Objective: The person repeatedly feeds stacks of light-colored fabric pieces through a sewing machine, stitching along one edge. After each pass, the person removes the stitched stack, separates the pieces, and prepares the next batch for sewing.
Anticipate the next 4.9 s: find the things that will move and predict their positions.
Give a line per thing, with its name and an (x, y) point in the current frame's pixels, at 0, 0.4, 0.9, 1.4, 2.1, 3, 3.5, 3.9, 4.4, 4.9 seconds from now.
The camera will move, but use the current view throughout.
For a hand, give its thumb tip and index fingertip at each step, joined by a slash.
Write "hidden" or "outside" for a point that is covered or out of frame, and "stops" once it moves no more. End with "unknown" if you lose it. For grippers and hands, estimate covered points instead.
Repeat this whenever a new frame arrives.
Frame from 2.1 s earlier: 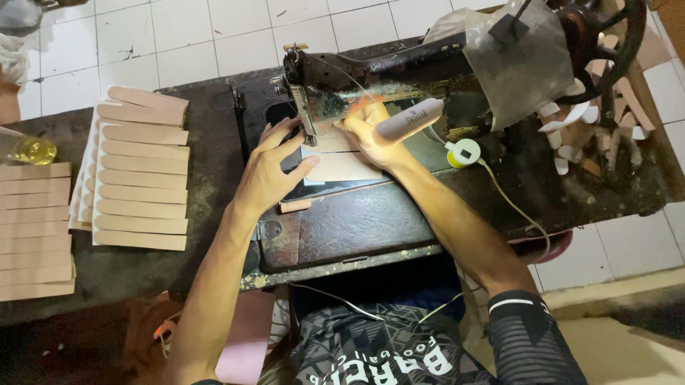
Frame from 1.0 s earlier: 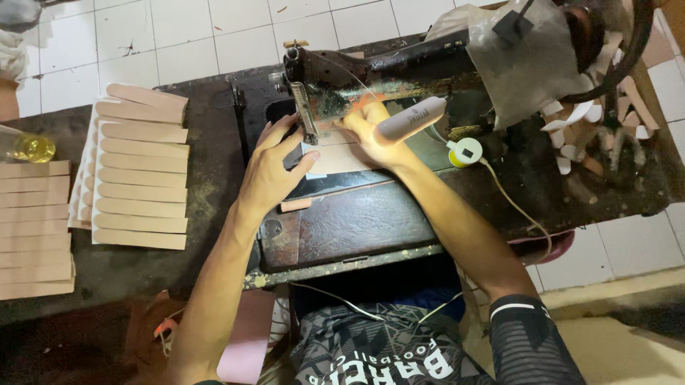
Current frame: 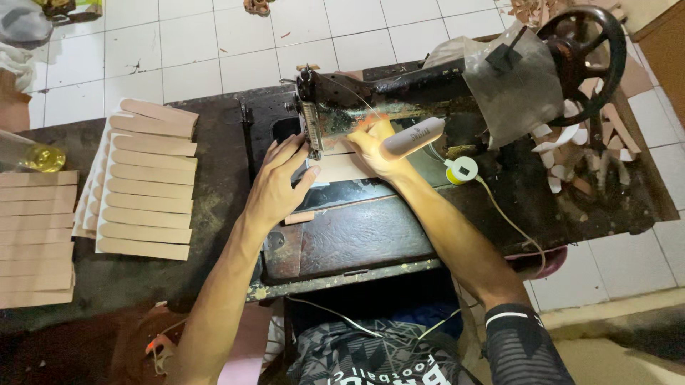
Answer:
sheet of beige strips on white backing: (337, 151) (337, 149) (336, 147) (335, 147) (336, 146) (333, 145) (280, 123) (264, 144) (265, 149) (256, 161)
left hand: (316, 170)/(310, 142) (314, 169)/(309, 142) (315, 168)/(309, 140) (314, 173)/(310, 144) (314, 170)/(311, 142) (312, 162)/(307, 137) (316, 176)/(302, 152) (303, 165)/(311, 146) stops
right hand: (350, 135)/(367, 150) (350, 135)/(365, 150) (350, 135)/(364, 150) (347, 135)/(363, 150) (344, 135)/(355, 149) (345, 134)/(345, 147) (347, 135)/(365, 154) (350, 136)/(368, 154) (348, 135)/(361, 151) (348, 135)/(363, 150)

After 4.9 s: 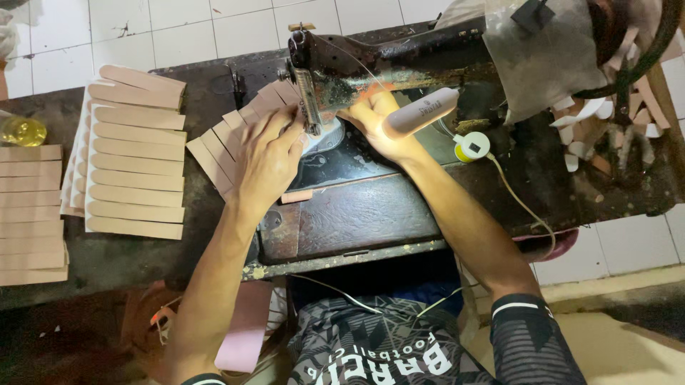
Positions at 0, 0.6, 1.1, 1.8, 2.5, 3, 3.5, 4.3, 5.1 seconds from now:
sheet of beige strips on white backing: (246, 137) (253, 147) (290, 177) (324, 197) (355, 175) (358, 162) (359, 154) stops
left hand: (299, 138)/(302, 112) (311, 146)/(301, 122) (323, 159)/(302, 129) (314, 151)/(307, 118) (327, 161)/(304, 130) (320, 161)/(309, 127) (321, 155)/(306, 121) stops
right hand: (348, 107)/(365, 124) (347, 106)/(341, 114) (347, 105)/(333, 102) (353, 109)/(354, 118) (348, 108)/(341, 113) (352, 109)/(346, 112) (351, 108)/(359, 123) (348, 109)/(353, 121) (347, 109)/(366, 129)

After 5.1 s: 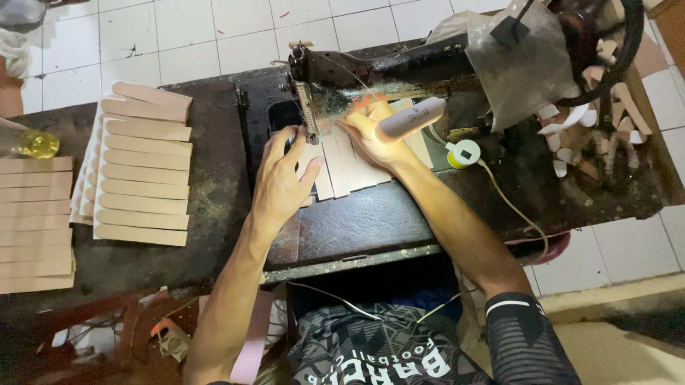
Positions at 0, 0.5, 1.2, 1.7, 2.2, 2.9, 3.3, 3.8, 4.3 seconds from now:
sheet of beige strips on white backing: (356, 156) (335, 137) (337, 135) (336, 131) (335, 127) (335, 128) (334, 125) stops
left hand: (318, 163)/(304, 131) (326, 175)/(307, 160) (312, 158)/(308, 126) (309, 154)/(310, 126) (309, 152)/(308, 127) stops
right hand: (344, 119)/(362, 137) (347, 120)/(361, 137) (343, 117)/(354, 132) (345, 117)/(347, 131) (343, 113)/(347, 124) (347, 115)/(342, 123) (346, 116)/(342, 124) (347, 117)/(345, 130) (345, 116)/(337, 119)

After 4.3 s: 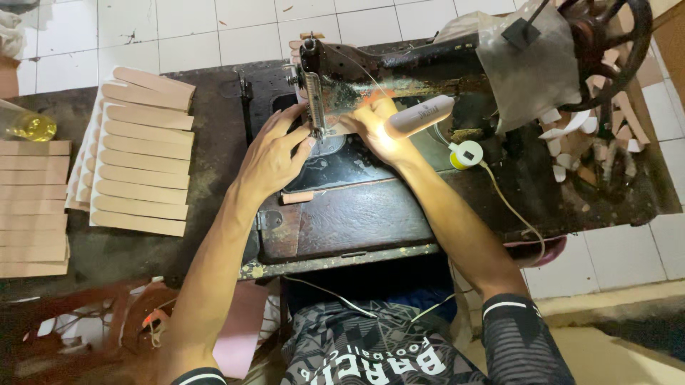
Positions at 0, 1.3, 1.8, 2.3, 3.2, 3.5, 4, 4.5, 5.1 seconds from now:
sheet of beige strips on white backing: (335, 120) (241, 165) (241, 163) (236, 142) (249, 124) (256, 121) (251, 130) (248, 142) (264, 169)
sheet of beige strips with tan underside: (143, 154) (114, 170) (119, 155) stops
stack of beige strip sheets: (135, 154) (105, 170) (112, 155) stops
left hand: (311, 142)/(314, 122) (130, 184)/(101, 170) (189, 198)/(150, 182) (175, 194)/(153, 167) (296, 135)/(311, 121) (298, 132)/(316, 121) (301, 135)/(311, 125) (301, 134)/(311, 118) (313, 141)/(309, 117)
right hand: (352, 111)/(344, 113) (316, 132)/(317, 121) (320, 129)/(322, 118) (331, 120)/(335, 120) (350, 110)/(351, 106) (350, 107)/(348, 118) (347, 107)/(336, 98) (348, 108)/(336, 103) (349, 110)/(338, 109)

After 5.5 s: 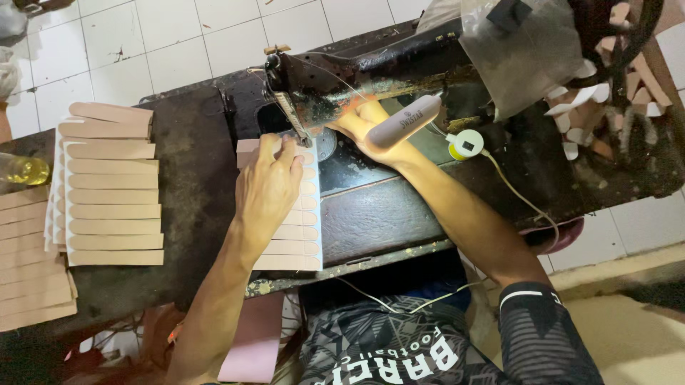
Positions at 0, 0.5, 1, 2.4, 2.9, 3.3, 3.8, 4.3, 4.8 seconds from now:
sheet of beige strips on white backing: (287, 205) (322, 215) (346, 210) (362, 160) (358, 155) (327, 132) (326, 132) (324, 131) (325, 127)
left hand: (303, 161)/(290, 140) (306, 171)/(289, 148) (315, 178)/(294, 155) (314, 179)/(303, 159) (317, 176)/(302, 157) (300, 159)/(288, 137) (296, 154)/(299, 131) (293, 156)/(296, 132) (289, 115)/(275, 100)
right hand: (333, 117)/(320, 120) (329, 113)/(312, 107) (332, 114)/(316, 106) (339, 117)/(336, 123) (341, 118)/(345, 119) (335, 116)/(346, 127) (337, 118)/(343, 131) (330, 118)/(321, 126) (334, 118)/(337, 131)

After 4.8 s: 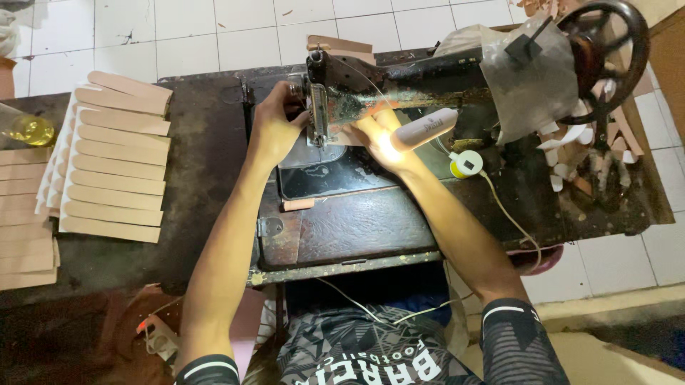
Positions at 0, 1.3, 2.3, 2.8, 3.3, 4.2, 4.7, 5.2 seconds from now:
sheet of beige strips on white backing: (345, 126) (275, 95) (273, 105) stops
sheet of beige strips with tan underside: (118, 159) (118, 159) (115, 169) (341, 221) (340, 205) (365, 205) stops
left hand: (311, 111)/(301, 96) (251, 95)/(249, 88) (69, 168)/outside (300, 229)/(309, 200) (267, 212)/(272, 201) (292, 227)/(292, 223) (296, 229)/(294, 227) (299, 237)/(292, 233)
right hand: (354, 120)/(356, 132) (347, 108)/(337, 105) (324, 208)/(322, 186) (325, 271)/(318, 253) (317, 226)/(309, 216) (298, 232)/(297, 223) (295, 236)/(298, 225) (301, 226)/(303, 217)

